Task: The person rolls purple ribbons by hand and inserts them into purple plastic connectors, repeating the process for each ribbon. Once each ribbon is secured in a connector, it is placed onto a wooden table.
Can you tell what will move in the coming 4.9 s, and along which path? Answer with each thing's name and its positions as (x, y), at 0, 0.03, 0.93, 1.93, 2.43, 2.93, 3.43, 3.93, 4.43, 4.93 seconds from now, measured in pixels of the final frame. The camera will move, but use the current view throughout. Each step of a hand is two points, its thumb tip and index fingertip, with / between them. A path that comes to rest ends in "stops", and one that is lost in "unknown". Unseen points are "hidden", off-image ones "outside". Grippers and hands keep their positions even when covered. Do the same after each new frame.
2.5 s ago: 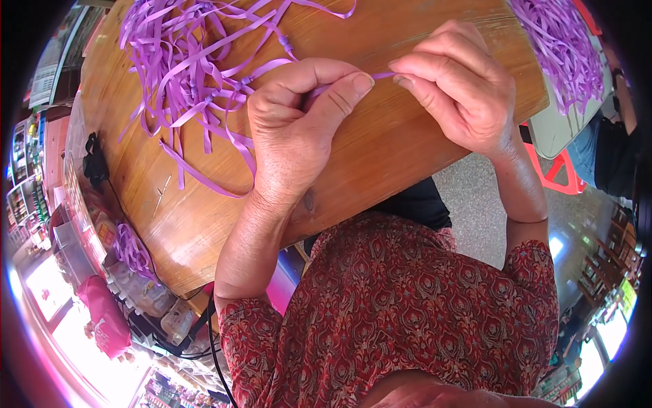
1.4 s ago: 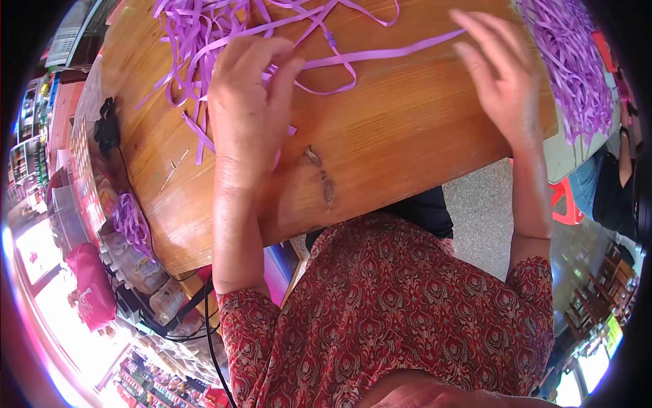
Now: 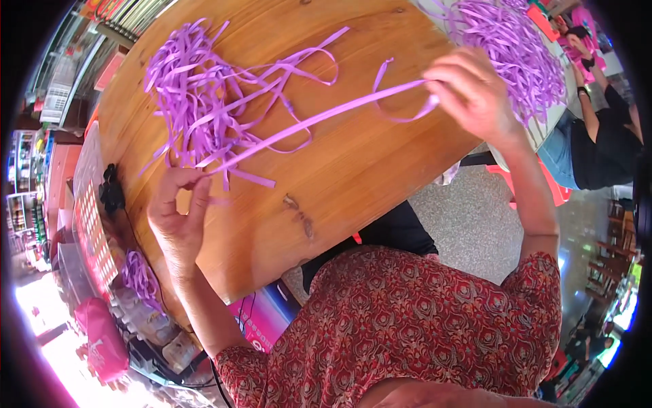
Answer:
purple ribbon with plastic connector ends: (326, 114) (326, 114) (364, 116) (352, 162) (298, 192) (289, 200) (288, 200) (280, 204) (288, 205) (304, 203)
left hand: (206, 180)/(200, 180) (200, 182)/(194, 182) (138, 209)/(142, 203) (207, 152)/(215, 139) (252, 157)/(256, 134) (238, 156)/(247, 140) (270, 163)/(258, 141) (259, 170)/(253, 153) (251, 171)/(248, 149) (257, 159)/(267, 136)
right hand: (434, 84)/(433, 76) (444, 84)/(443, 76) (517, 99)/(512, 94) (501, 58)/(491, 36) (282, 139)/(256, 104) (276, 140)/(253, 130) (279, 145)/(249, 128) (277, 161)/(247, 150) (281, 153)/(258, 141) (282, 148)/(264, 129)

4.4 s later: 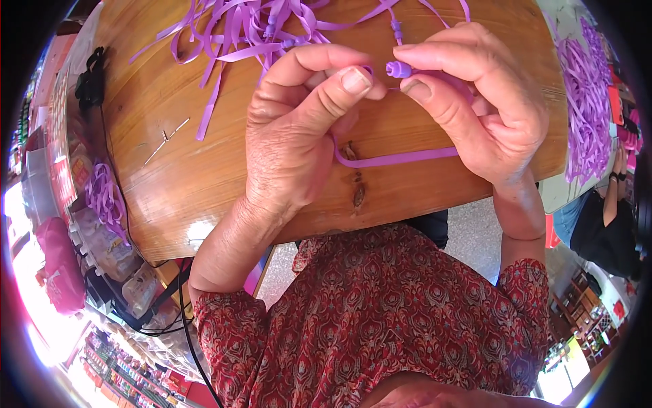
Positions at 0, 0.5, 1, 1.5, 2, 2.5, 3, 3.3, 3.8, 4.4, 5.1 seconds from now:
purple ribbon with plastic connector ends: (399, 158) (408, 159) (402, 163) (381, 172) (408, 96) (369, 56) (388, 63) (389, 66) (391, 77) (402, 90) (414, 105)
left hand: (354, 84)/(359, 50) (364, 71)/(382, 48) (333, 46)/(347, 24) (327, 45)/(346, 29) (271, 20)/outside (368, 75)/(373, 40) (361, 77)/(369, 59) (364, 78)/(370, 59) (370, 84)/(379, 77) (381, 97)/(389, 87) (390, 109)/(407, 100)
right hand: (413, 81)/(404, 50) (405, 74)/(393, 38) (409, 65)/(404, 24) (347, 106)/(339, 71) (507, 27)/outside (411, 62)/(390, 24) (409, 79)/(401, 33) (410, 88)/(410, 58) (413, 86)/(418, 60) (417, 90)/(420, 70) (419, 115)/(428, 85)

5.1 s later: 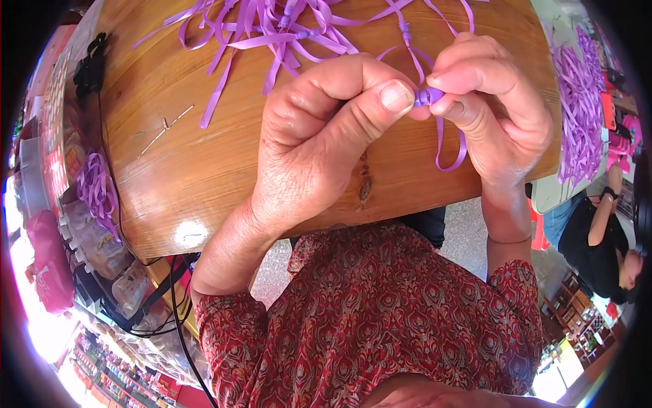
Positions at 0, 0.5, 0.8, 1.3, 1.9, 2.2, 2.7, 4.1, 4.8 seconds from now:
purple ribbon with plastic connector ends: (427, 97) (432, 108) (436, 112) (437, 110) (438, 114) (438, 118) (443, 141) (440, 110) (447, 149)
left hand: (407, 98)/(420, 92) (404, 108)/(412, 102) (408, 111)/(417, 111) (422, 131)/(430, 95) (422, 127)/(419, 104) (421, 130)/(424, 111) (433, 152)/(429, 130) (417, 120)/(415, 93) (431, 155)/(428, 127)
right hand: (430, 107)/(440, 80) (435, 113)/(444, 93) (438, 119)/(447, 99) (443, 118)/(451, 90) (449, 132)/(460, 104) (450, 132)/(457, 104) (451, 157)/(455, 132) (436, 135)/(435, 80) (438, 181)/(448, 125)

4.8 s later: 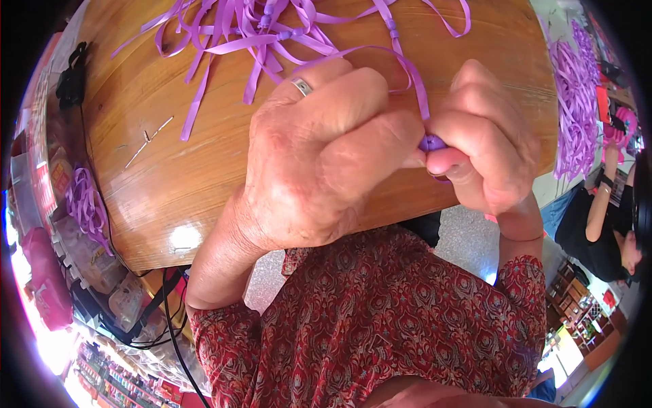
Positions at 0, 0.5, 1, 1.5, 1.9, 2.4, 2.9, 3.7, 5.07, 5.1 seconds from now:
purple ribbon with plastic connector ends: (431, 143) (415, 120) (434, 128) (413, 112) (417, 125) (418, 122) (421, 137) (422, 145) (420, 128) (416, 120)
left hand: (414, 150)/(408, 120) (397, 216)/(420, 189) (413, 145)/(428, 114) (388, 123)/(398, 97) (406, 133)/(408, 107) (399, 128)/(404, 104) (413, 147)/(409, 129) (415, 159)/(418, 142) (418, 156)/(412, 136) (414, 148)/(409, 130)
right hand: (422, 179)/(431, 117) (433, 242)/(433, 206) (450, 124)/(422, 118) (427, 129)/(422, 98) (428, 136)/(444, 108) (430, 140)/(437, 109) (428, 141)/(435, 108) (433, 152)/(434, 125) (445, 116)/(421, 152) (452, 111)/(424, 143)

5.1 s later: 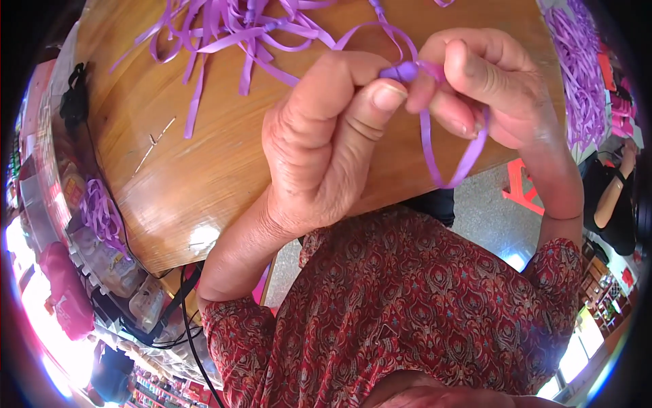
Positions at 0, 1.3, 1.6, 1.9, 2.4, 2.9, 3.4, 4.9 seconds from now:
purple ribbon with plastic connector ends: (404, 72) (421, 24) (383, 29) (387, 39) (380, 70) (379, 88) (373, 84) (376, 107)
left hand: (409, 106)/(397, 85) (362, 42)/(397, 63) (310, 5)/(393, 46) (319, 25)/(389, 44) (374, 107)/(389, 80) (354, 98)/(381, 93) (380, 118)/(393, 100) (356, 118)/(373, 103)

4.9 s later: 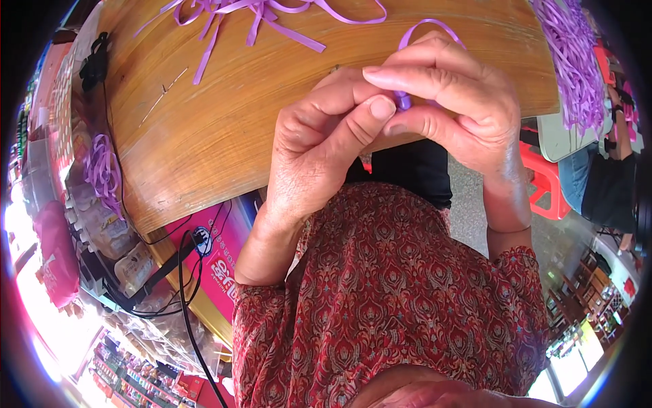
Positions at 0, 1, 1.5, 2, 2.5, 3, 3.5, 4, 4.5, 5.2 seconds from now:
purple ribbon with plastic connector ends: (402, 99) (384, 82) (376, 89) (375, 80) (360, 74) (372, 83) (374, 100) (372, 110) (368, 86) (365, 102)
left hand: (385, 105)/(401, 95) (377, 104)/(383, 78) (390, 113)/(372, 82) (381, 99)/(373, 79) (362, 95)/(351, 65) (373, 99)/(362, 72) (381, 116)/(360, 95) (375, 129)/(356, 106) (348, 118)/(343, 97) (358, 117)/(351, 102)
right hand: (394, 135)/(374, 71) (382, 103)/(358, 52) (377, 90)/(352, 56) (374, 87)/(356, 54) (369, 99)/(343, 48) (378, 94)/(366, 61) (384, 106)/(370, 70) (388, 117)/(375, 89) (398, 110)/(388, 75) (386, 108)/(374, 85)

